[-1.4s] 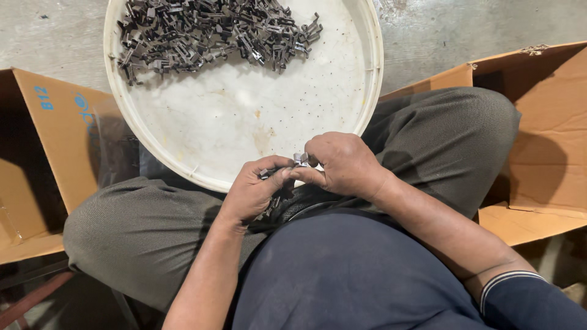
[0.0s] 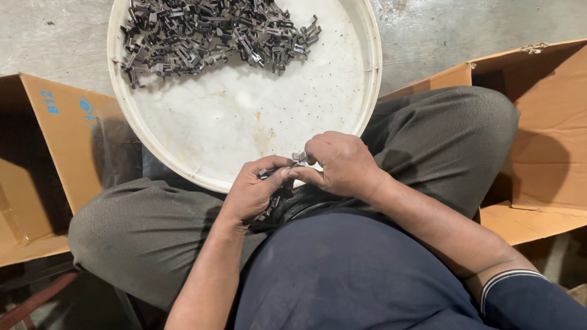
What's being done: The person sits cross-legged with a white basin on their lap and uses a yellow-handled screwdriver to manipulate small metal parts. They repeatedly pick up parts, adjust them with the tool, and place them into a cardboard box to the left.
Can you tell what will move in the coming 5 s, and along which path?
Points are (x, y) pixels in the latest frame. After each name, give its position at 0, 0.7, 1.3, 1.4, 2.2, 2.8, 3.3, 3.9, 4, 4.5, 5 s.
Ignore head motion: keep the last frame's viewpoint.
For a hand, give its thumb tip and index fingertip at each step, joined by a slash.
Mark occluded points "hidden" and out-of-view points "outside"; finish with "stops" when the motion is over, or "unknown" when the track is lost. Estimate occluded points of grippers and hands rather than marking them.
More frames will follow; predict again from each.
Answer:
yellow-handled screwdriver: (314, 159) (325, 166) (326, 143) (343, 122) (336, 116) (339, 90) (316, 89) (314, 100) (305, 121) (319, 92) (307, 132)
handful of small dark metal parts: (286, 172) (288, 175) (287, 159) (295, 148) outside hidden hidden hidden hidden hidden hidden
handful of small dark metal parts: hidden hidden hidden hidden hidden hidden (299, 100) (287, 106) (283, 117) (289, 120) (284, 138)
left hand: (289, 171)/(295, 169) (290, 176)/(296, 172) (297, 156)/(300, 149) (295, 124)/(302, 120) outside (155, 98)/(153, 91) (290, 125)/(286, 117) (260, 103)/(277, 105) (269, 106)/(290, 115) (286, 123)/(293, 135) (284, 117)/(287, 131)
right hand: (291, 174)/(315, 160) (308, 172)/(307, 170) (312, 157)/(311, 142) (317, 133)/(318, 114) (329, 131)/(315, 111) (343, 108)/(339, 95) (314, 91)/(311, 80) (301, 117)/(304, 106) (299, 123)/(293, 113) (306, 112)/(296, 95) (301, 142)/(303, 134)

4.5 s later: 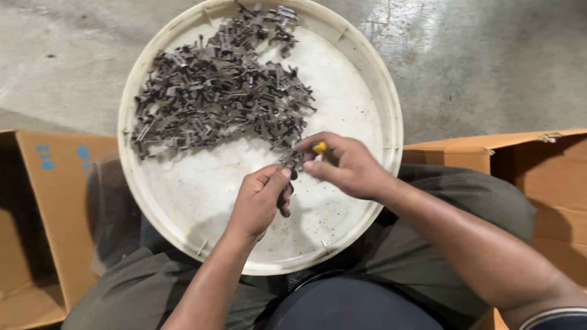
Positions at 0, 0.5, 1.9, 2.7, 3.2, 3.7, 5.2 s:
yellow-handled screwdriver: (320, 148) (307, 183) (318, 175) (316, 170) stops
handful of small dark metal parts: (290, 171) (284, 185) (294, 178) (295, 175) (294, 176) (295, 178) (289, 177)
right hand: (307, 166)/(298, 148) (300, 192)/(302, 184) (294, 188)/(318, 179) (294, 184)/(317, 172) (294, 183)/(321, 173) (294, 186)/(321, 175) (294, 181)/(323, 173)

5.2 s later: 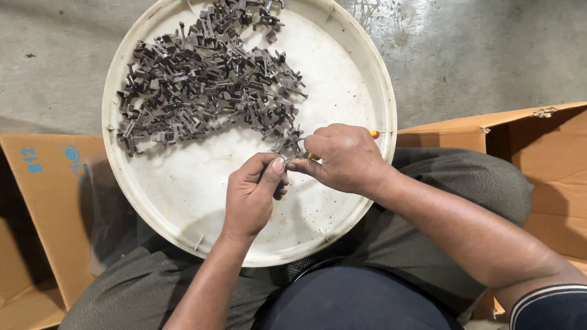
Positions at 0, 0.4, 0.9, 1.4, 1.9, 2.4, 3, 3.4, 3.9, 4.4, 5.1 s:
yellow-handled screwdriver: (314, 155) (313, 153) (313, 149) (315, 148) (310, 161) (308, 156) (309, 153) (308, 151) (306, 169) (309, 174) (306, 159)
handful of small dark metal parts: (285, 164) (285, 168) (284, 168) (289, 175) (290, 184) (289, 180) (292, 179) (287, 173) stops
left hand: (278, 163)/(287, 166) (276, 163)/(286, 169) (273, 162)/(283, 168) (275, 160)/(290, 168) (286, 163)/(296, 171) (278, 157)/(291, 174) (294, 163)/(297, 152) (281, 156)/(283, 154) (284, 159)/(286, 157) (282, 156)/(284, 155) (286, 161)/(284, 154)
right hand: (291, 167)/(321, 157) (292, 168)/(319, 156) (292, 166)/(320, 153) (300, 160)/(300, 159) (297, 175)/(301, 179) (297, 168)/(297, 173) (295, 168)/(296, 169) (296, 180)/(289, 154) (291, 202)/(316, 172) (292, 196)/(318, 177) (296, 174)/(299, 175)

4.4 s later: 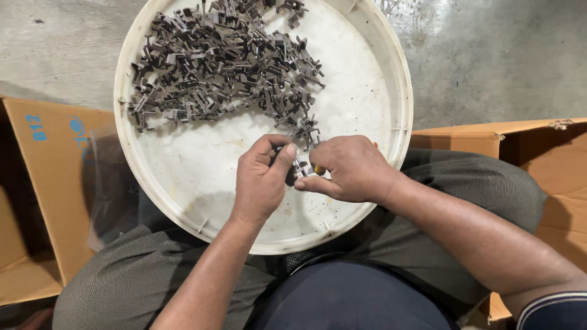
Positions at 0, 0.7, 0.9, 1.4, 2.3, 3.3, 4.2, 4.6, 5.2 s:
yellow-handled screwdriver: (318, 168) (318, 152) (313, 147) (308, 158) (313, 126) (308, 146) (314, 170) (313, 173) (312, 181)
handful of small dark metal parts: (301, 169) (300, 166) (290, 164) (284, 160) (290, 127) (267, 150) (296, 179) stops
left hand: (294, 148)/(294, 147) (297, 153)/(296, 145) (286, 145)/(283, 138) (278, 140)/(274, 131) (292, 117)/(286, 109) (258, 139)/(269, 134) (284, 167)/(291, 164) stops
right hand: (300, 188)/(327, 171) (307, 167)/(309, 168) (308, 159)/(301, 150) (301, 164)/(288, 146) (311, 136)/(308, 122) (300, 144)/(295, 142) (297, 212)/(318, 175) (294, 207)/(321, 176) (294, 210)/(318, 186)

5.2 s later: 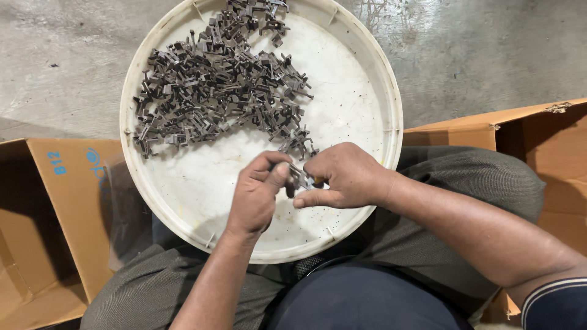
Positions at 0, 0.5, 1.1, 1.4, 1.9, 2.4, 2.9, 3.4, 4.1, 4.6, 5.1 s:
yellow-handled screwdriver: (314, 179) (319, 166) (317, 152) (317, 156) (315, 157) (315, 157) (315, 157) (320, 150) (315, 164) (315, 157) (317, 158)
handful of small dark metal parts: (300, 179) (292, 178) (297, 165) (300, 165) (301, 165) (301, 165) (304, 164) (297, 162) (289, 177) stops
left hand: (285, 167)/(291, 163) (283, 163)/(289, 158) (296, 176)/(305, 167) (299, 179)/(307, 173) (298, 181)/(308, 173) (300, 182)/(307, 174) (300, 182)/(307, 177) (299, 175)/(307, 170) (283, 158)/(290, 156) (283, 159)/(290, 158) (281, 160)/(283, 149)
right hand: (298, 208)/(321, 184) (299, 189)/(300, 163) (296, 177)/(321, 160) (297, 179)/(323, 161) (297, 180)/(323, 163) (297, 179)/(322, 162) (299, 180)/(323, 166) (303, 175)/(306, 151) (301, 178)/(299, 167) stops

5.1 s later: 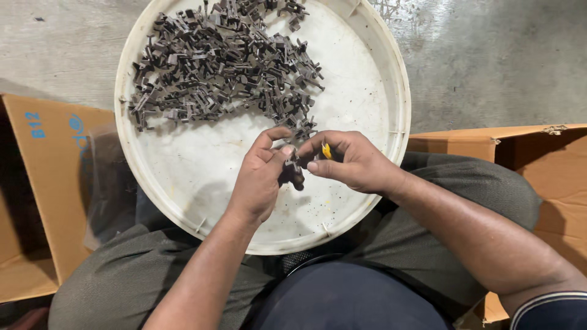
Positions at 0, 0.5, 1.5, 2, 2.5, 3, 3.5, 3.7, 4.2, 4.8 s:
yellow-handled screwdriver: (327, 150) (350, 110) (323, 161) (336, 138) (336, 133) (332, 149) (332, 141) (331, 143) (333, 148) (334, 149)
handful of small dark metal parts: (293, 171) (280, 161) (300, 170) (302, 150) (297, 142) (303, 150) (302, 148) (303, 147) (307, 150) (308, 151)
left hand: (289, 148)/(292, 137) (272, 144)/(282, 141) (300, 145)/(310, 159) (295, 150)/(301, 146) (291, 149)/(296, 136) (299, 155)/(302, 141) (296, 153)/(301, 142) (295, 152)/(299, 137) (300, 156)/(304, 141) (302, 158)/(308, 144)
right hand: (312, 167)/(303, 157) (328, 123)/(328, 115) (313, 162)/(311, 151) (316, 151)/(317, 140) (311, 158)/(324, 135) (309, 160)/(335, 151) (309, 157)/(338, 146) (308, 161)/(338, 146) (308, 160)/(334, 151) (308, 161)/(338, 152)

